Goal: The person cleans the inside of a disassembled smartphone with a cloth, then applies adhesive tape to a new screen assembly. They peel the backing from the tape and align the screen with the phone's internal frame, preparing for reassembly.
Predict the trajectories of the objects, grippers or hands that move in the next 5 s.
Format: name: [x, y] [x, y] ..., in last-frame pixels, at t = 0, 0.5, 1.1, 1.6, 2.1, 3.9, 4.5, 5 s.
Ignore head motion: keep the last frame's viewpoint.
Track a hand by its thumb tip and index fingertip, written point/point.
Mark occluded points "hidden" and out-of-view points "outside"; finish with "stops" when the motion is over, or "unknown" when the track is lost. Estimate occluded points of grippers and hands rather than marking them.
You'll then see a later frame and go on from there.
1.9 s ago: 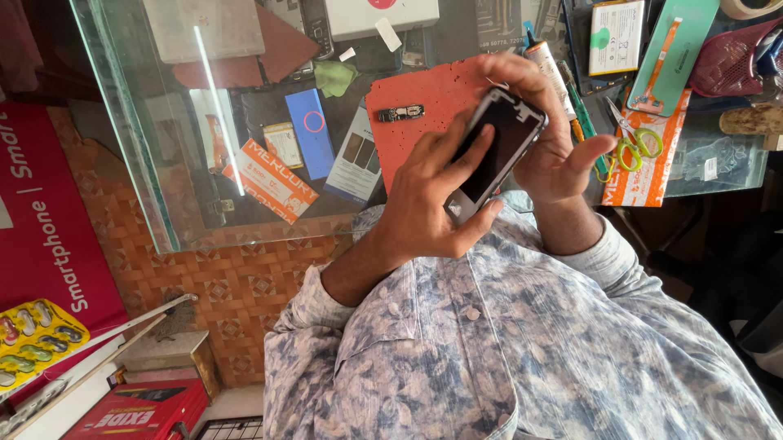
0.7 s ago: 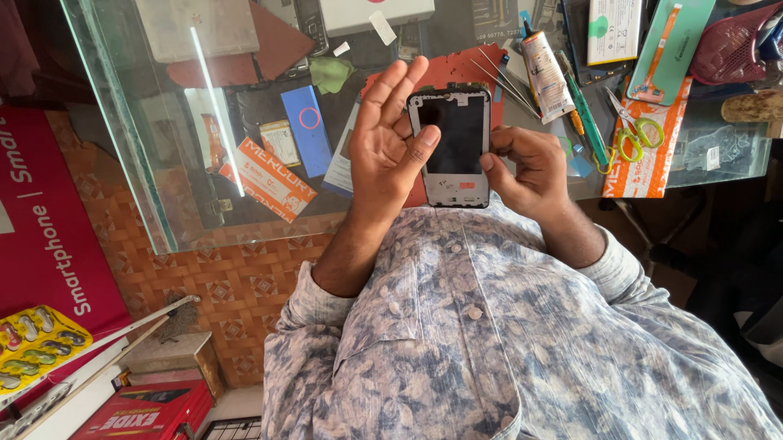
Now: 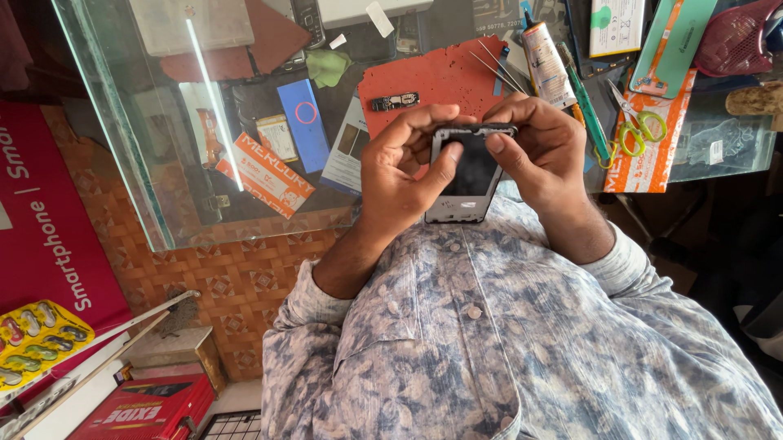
disassembled smartphone frame: [467, 171] [463, 175] [324, 140] [368, 148] [387, 150] [432, 149] [386, 187] [447, 189]
left hand: [457, 149]/[453, 110] [467, 144]/[465, 130] [299, 98]/[291, 87] [361, 109]/[352, 93] [390, 106]/[387, 99] [447, 108]/[444, 99] [393, 147]/[387, 136] [459, 153]/[455, 134]
right hand: [487, 131]/[487, 121] [481, 130]/[477, 122] [629, 70]/[609, 68] [476, 145]/[477, 142] [491, 204]/[497, 207] unknown

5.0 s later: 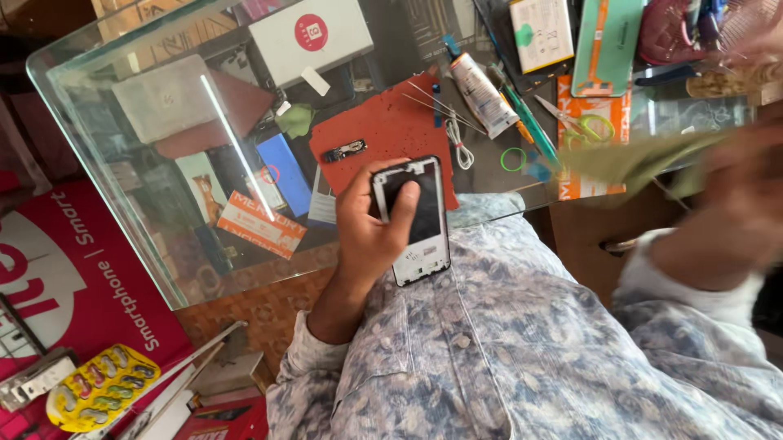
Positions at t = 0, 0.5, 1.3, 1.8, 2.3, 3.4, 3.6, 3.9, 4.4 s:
disassembled smartphone frame: [412, 220] [366, 219] [369, 215] [375, 217] [380, 214] [326, 164] [345, 133] [359, 153] [360, 138]
green cleaning cloth: [636, 159] [397, 176] [404, 178] [392, 194] [400, 181] [512, 37] [512, 37] hidden hidden
left hand: [412, 185]/[406, 168] [368, 179]/[359, 159] [371, 175]/[365, 157] [375, 176]/[369, 158] [383, 175]/[378, 156] [310, 127]/[292, 111] [354, 122]/[335, 90] [411, 130]/[392, 93] [445, 154]/[411, 106]
right hand: [713, 147]/[711, 124] [383, 174]/[372, 163] [394, 172]/[396, 154] [392, 174]/[378, 158] [403, 167]/[388, 161] [526, 62]/[521, 34] [571, 99]/[561, 100] [535, 129]/[583, 90] [507, 144]/[541, 95]

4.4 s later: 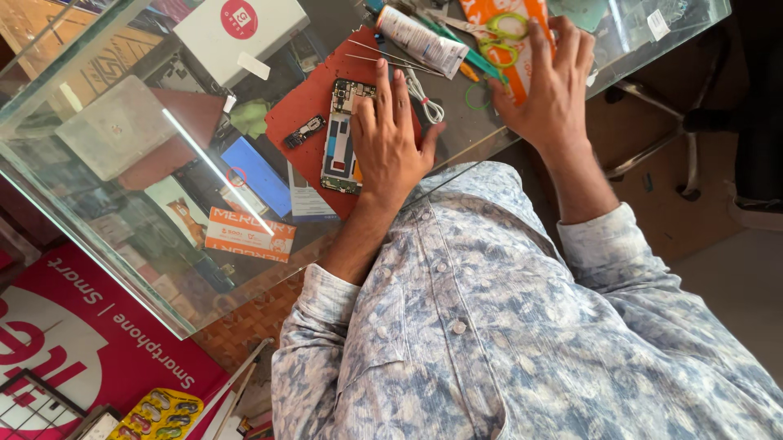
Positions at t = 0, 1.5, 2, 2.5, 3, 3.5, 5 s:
left hand: [439, 118]/[392, 70] [413, 115]/[383, 86] [410, 115]/[383, 85] [417, 120]/[393, 91] [420, 119]/[405, 91] [420, 121]/[401, 93] [449, 199]/[445, 171]

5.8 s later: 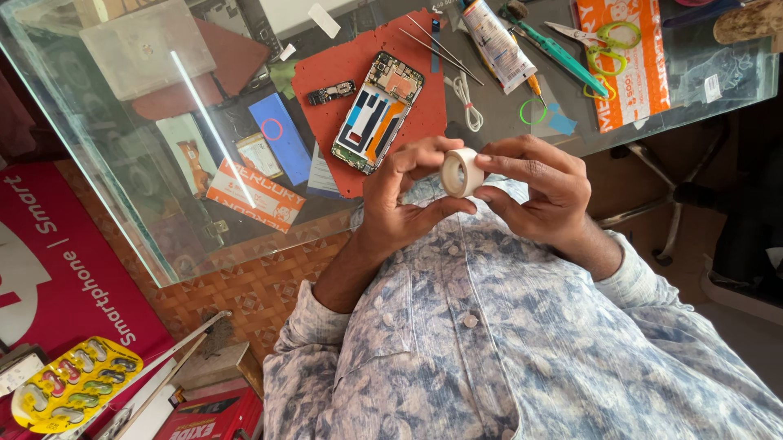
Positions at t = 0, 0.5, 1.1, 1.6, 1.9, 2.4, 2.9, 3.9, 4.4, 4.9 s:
white tape roll: [461, 172] [459, 180] [461, 184] [468, 189] [471, 189] [485, 182] [492, 199] [429, 168] [422, 166] [460, 210]
left hand: [468, 211]/[445, 157] [476, 220]/[459, 149] [480, 224]/[465, 152] [483, 234]/[471, 154] [483, 232]/[480, 156] [481, 210]/[489, 168] [485, 211]/[485, 195] [441, 167]/[427, 162] [436, 169]/[421, 163] [466, 210]/[458, 200]
right hand: [470, 194]/[478, 156] [471, 198]/[485, 177] [475, 202]/[486, 189] [486, 205]/[505, 188] [487, 195]/[504, 181] [504, 179]/[513, 167] [524, 182]/[526, 180] [454, 220]/[456, 164] [494, 184]/[503, 160] [490, 186]/[467, 168]

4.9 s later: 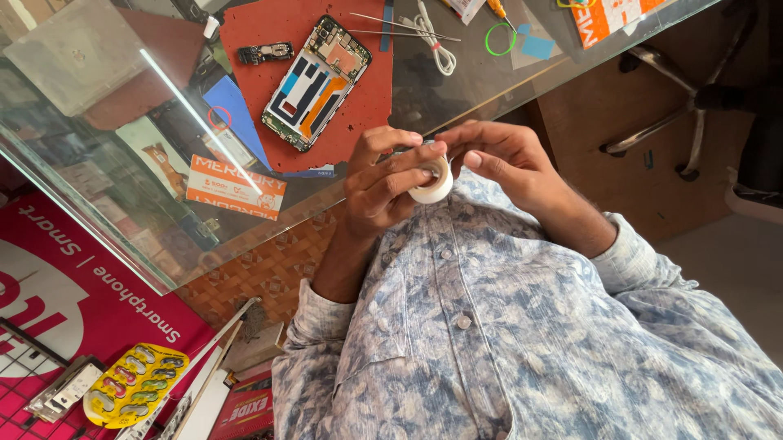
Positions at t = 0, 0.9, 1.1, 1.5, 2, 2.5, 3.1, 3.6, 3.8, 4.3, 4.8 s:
white tape roll: [431, 182] [464, 160] [458, 164] [454, 164] [459, 140] [462, 128] [463, 129] [462, 129] [460, 127] [459, 128] [457, 132]
strip of white tape: hidden hidden [485, 150] [482, 153] [489, 120] [494, 104] [494, 105] [490, 101] [491, 101] [496, 97] [489, 106]
left hand: [439, 180]/[426, 172] [462, 165]/[463, 152] [462, 165]/[458, 157] [459, 166]/[453, 156] [456, 152]/[455, 131] [453, 139]/[467, 109] [452, 138]/[472, 106] [453, 138]/[472, 103] [449, 134]/[466, 98] [453, 139]/[468, 103] [450, 143]/[465, 113]
right hand: [457, 151]/[431, 133] [491, 133]/[484, 134] [501, 142]/[490, 137] [495, 150]/[483, 139] [494, 105]/[496, 102] [517, 84]/[524, 87] [508, 86]/[497, 117] [501, 86]/[500, 99] [515, 78]/[506, 93] [460, 97]/[464, 97] [510, 86]/[499, 111]

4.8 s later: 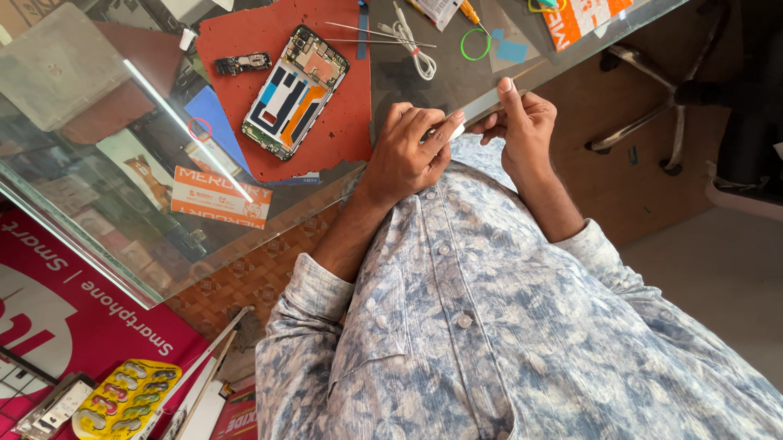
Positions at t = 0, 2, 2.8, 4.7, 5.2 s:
white tape roll: [454, 130] [460, 125] [459, 127] [451, 128] [404, 129]
strip of white tape: [486, 103] [497, 93] [494, 94] [504, 90] [504, 90]
left hand: [447, 141]/[462, 110] [452, 137]/[471, 102] [452, 136]/[471, 103] [457, 136]/[458, 114] [424, 123]/[397, 124]

